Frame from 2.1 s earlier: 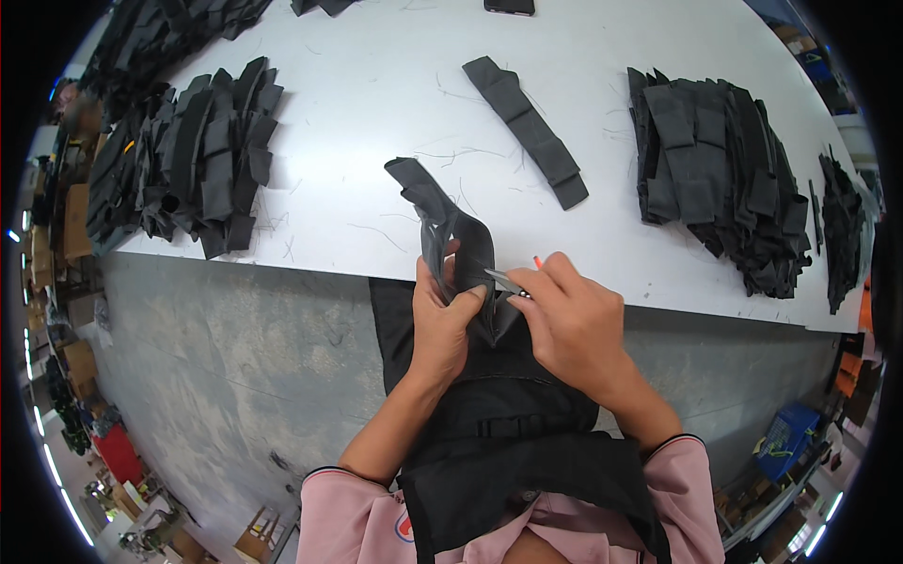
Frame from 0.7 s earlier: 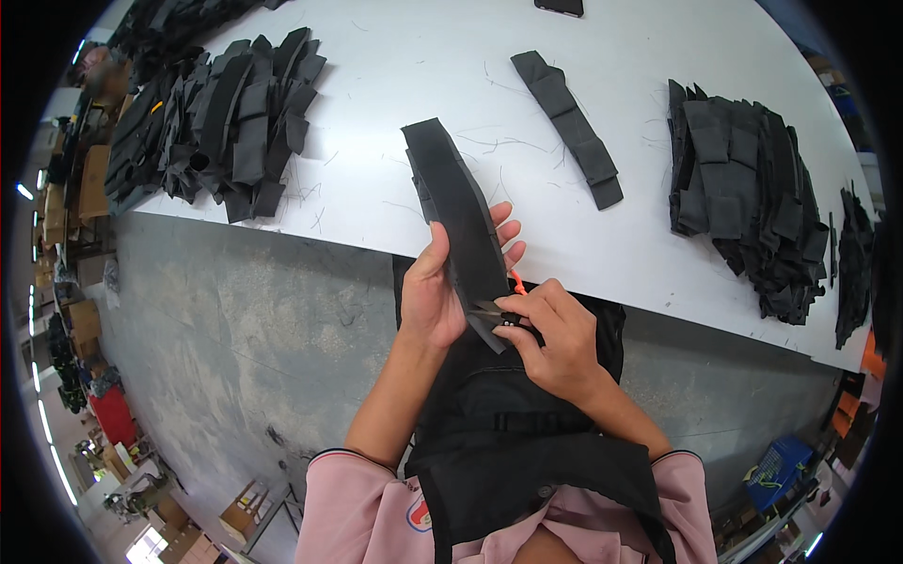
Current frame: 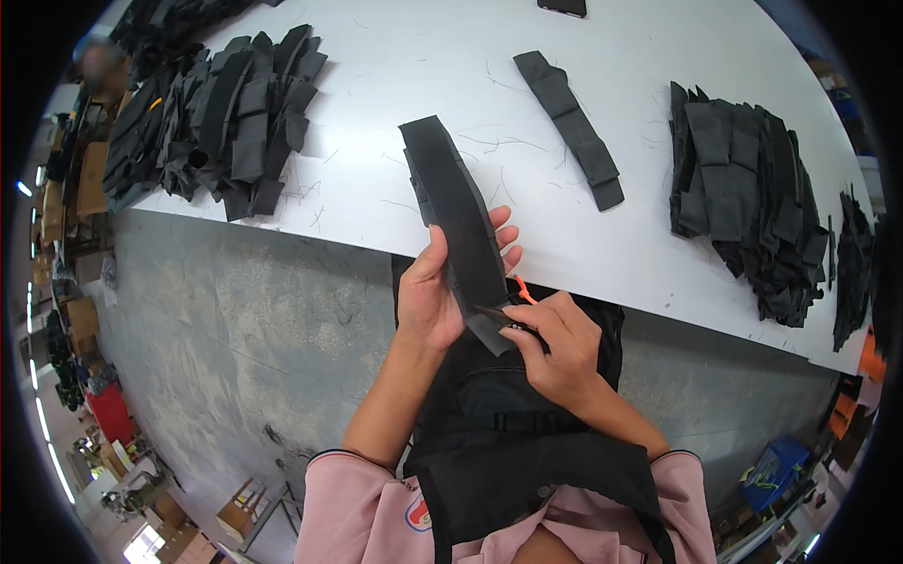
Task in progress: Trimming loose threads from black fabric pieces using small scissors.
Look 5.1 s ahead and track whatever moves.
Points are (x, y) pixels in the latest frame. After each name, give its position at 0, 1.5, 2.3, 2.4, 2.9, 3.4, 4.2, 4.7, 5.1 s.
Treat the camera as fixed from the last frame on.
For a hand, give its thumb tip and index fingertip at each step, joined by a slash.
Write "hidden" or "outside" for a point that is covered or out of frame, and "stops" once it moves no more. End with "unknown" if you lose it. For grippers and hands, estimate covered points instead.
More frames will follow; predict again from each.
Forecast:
black fabric strip with loops: (457, 228) (467, 226) (482, 243) (482, 241) (487, 235) (477, 256) (490, 262) (498, 263) (501, 261)
small thread snips with orange cord: (509, 323) (542, 282) (540, 286) (540, 292) (544, 296) (508, 315) (509, 323) (528, 320) (565, 259)
left hand: (424, 223)/(485, 203) (439, 232)/(482, 214) (449, 242)/(489, 247) (452, 243)/(487, 242) (461, 244)/(488, 250) (480, 259)/(499, 275) (494, 260)/(514, 283) (466, 247)/(522, 251) (480, 253)/(513, 254)
right hand: (509, 329)/(513, 309) (544, 294)/(554, 274) (541, 297)/(548, 275) (545, 303)/(553, 281) (535, 301)/(540, 280) (506, 319)/(508, 299) (504, 331)/(508, 312) (513, 330)/(512, 309) (565, 267)/(572, 243)

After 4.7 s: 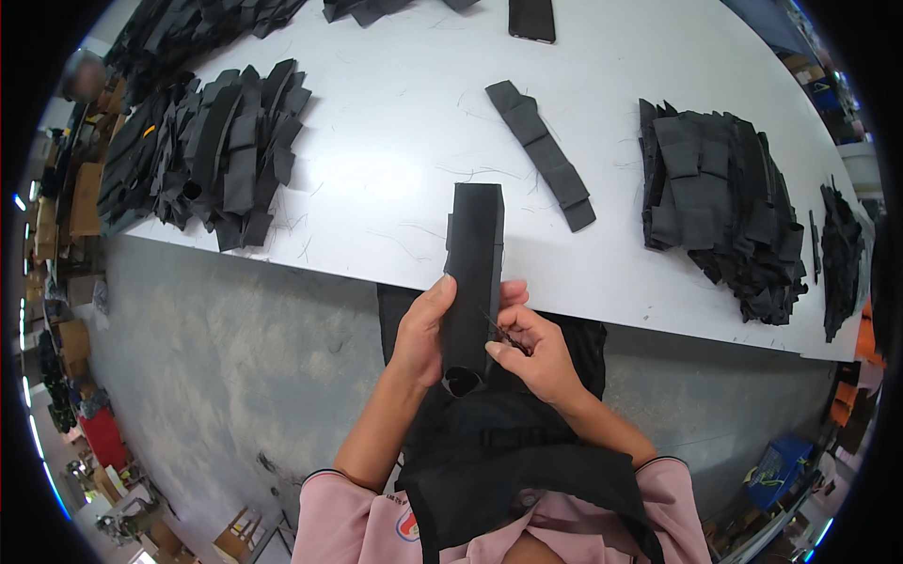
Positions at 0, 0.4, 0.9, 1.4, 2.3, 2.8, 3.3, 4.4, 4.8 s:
black fabric strip with loops: (473, 286) (476, 285) (478, 293) (487, 295) (503, 347) (497, 336) (489, 340) (527, 304) (486, 300)
small thread snips with orange cord: (505, 338) (536, 279) (537, 279) (545, 295) (554, 262) (540, 265) (550, 270) (582, 248) (559, 281)
left hand: (442, 273)/(495, 274) (456, 278)/(488, 277) (457, 285)/(487, 291) (470, 287)/(495, 292) (470, 290)/(492, 263) (496, 282)/(516, 257) (497, 294)/(520, 274) (492, 313)/(425, 221) (494, 284)/(500, 284)
right hand: (491, 348)/(489, 329) (536, 287)/(541, 264) (539, 287)/(541, 268) (540, 299)/(544, 280) (529, 272)/(525, 268) (533, 274)/(543, 254) (552, 280)/(554, 260) (549, 250)/(550, 253) (549, 287)/(561, 266)

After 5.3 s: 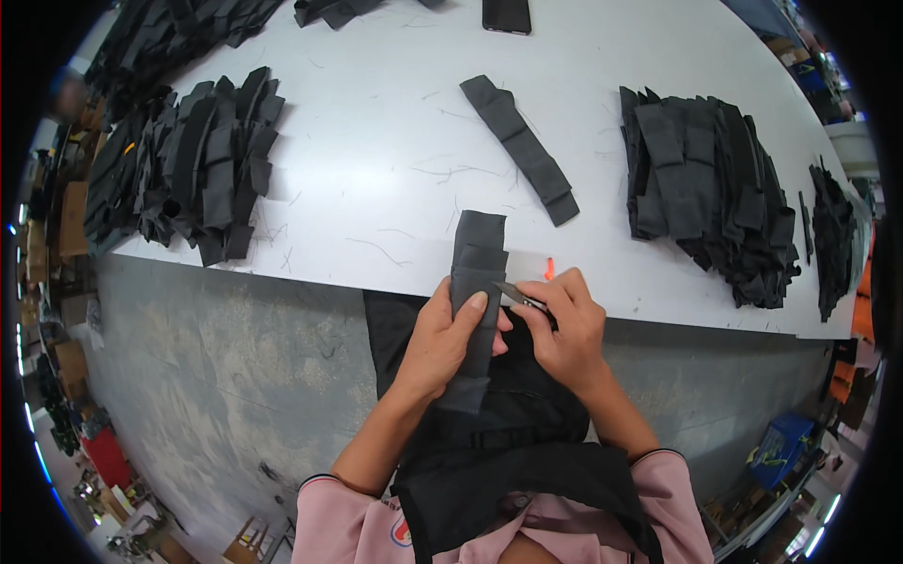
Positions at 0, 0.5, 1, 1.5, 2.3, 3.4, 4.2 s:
small thread snips with orange cord: (525, 299) (504, 292) (533, 295) (513, 306) (513, 318) (492, 323) (504, 327)
left hand: (481, 293)/(489, 291) (489, 302)/(490, 304) (493, 312)/(487, 305) (490, 312)/(474, 304) (486, 305)/(485, 293) (487, 334)/(484, 323) (456, 298)/(478, 291)
right hand: (520, 304)/(527, 287) (518, 301)/(515, 280) (532, 303)/(535, 281) (517, 312)/(519, 291) (493, 314)/(499, 302) (505, 333)/(504, 313) (505, 340)/(511, 319)

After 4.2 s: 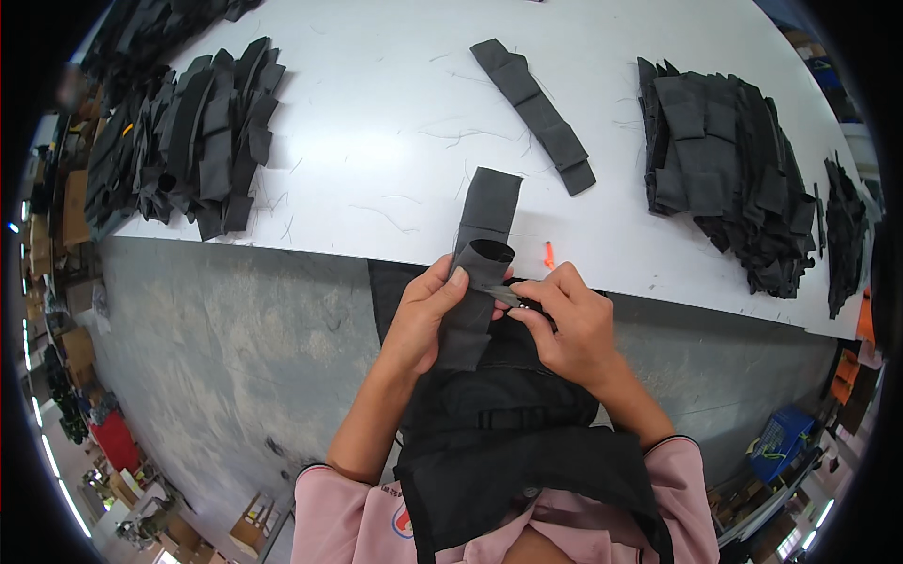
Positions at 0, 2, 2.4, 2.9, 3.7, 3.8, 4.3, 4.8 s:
black fabric strip with loops: (478, 268) (495, 274) (500, 274) (498, 276) (425, 224) (419, 217) (418, 212) (406, 207)
small thread snips with orange cord: (516, 299) (537, 267) (525, 270) (524, 274) (518, 283) (507, 312) (490, 317) (479, 302)
left hand: (466, 266)/(490, 260) (492, 285)/(495, 255) (497, 293)/(491, 253) (497, 294)/(487, 253) (408, 209)/(439, 208) (401, 199)/(429, 199) (397, 188)/(424, 189) (377, 189)/(409, 184)
right hand: (517, 312)/(525, 290) (535, 271)/(542, 251) (524, 280)/(523, 251) (532, 279)/(522, 255) (521, 297)/(520, 271) (508, 323)/(507, 299) (495, 325)/(496, 307) (486, 314)/(488, 295)

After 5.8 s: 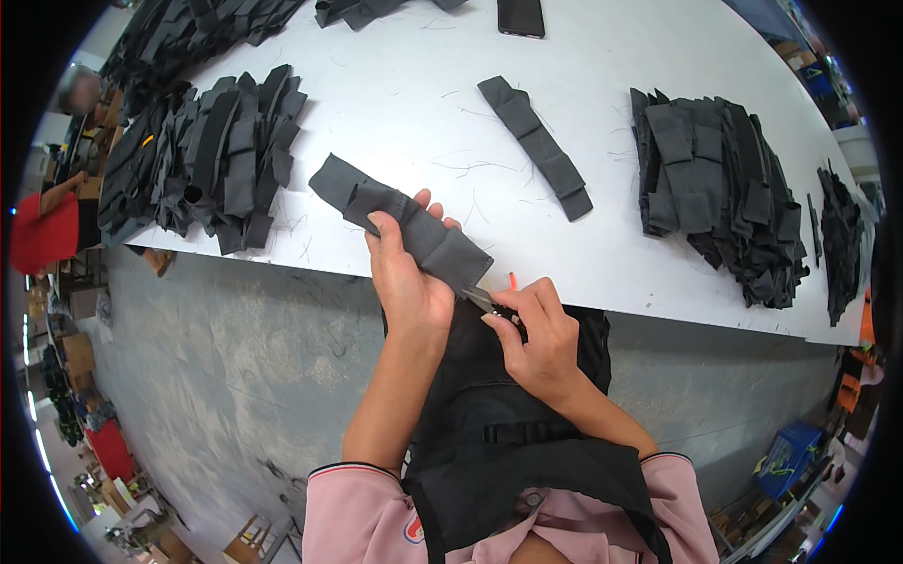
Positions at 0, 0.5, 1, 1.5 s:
black fabric strip with loops: (402, 221) (421, 215) (444, 219) (459, 218)
small thread snips with orange cord: (492, 306) (528, 308) (498, 362) (533, 308)
left hand: (370, 212)/(392, 200) (391, 201)/(416, 187) (415, 187)/(444, 183) (456, 190)/(465, 191)
right hand: (492, 317)/(500, 296) (522, 314)/(530, 293) (502, 341)/(491, 334) (526, 322)/(531, 290)

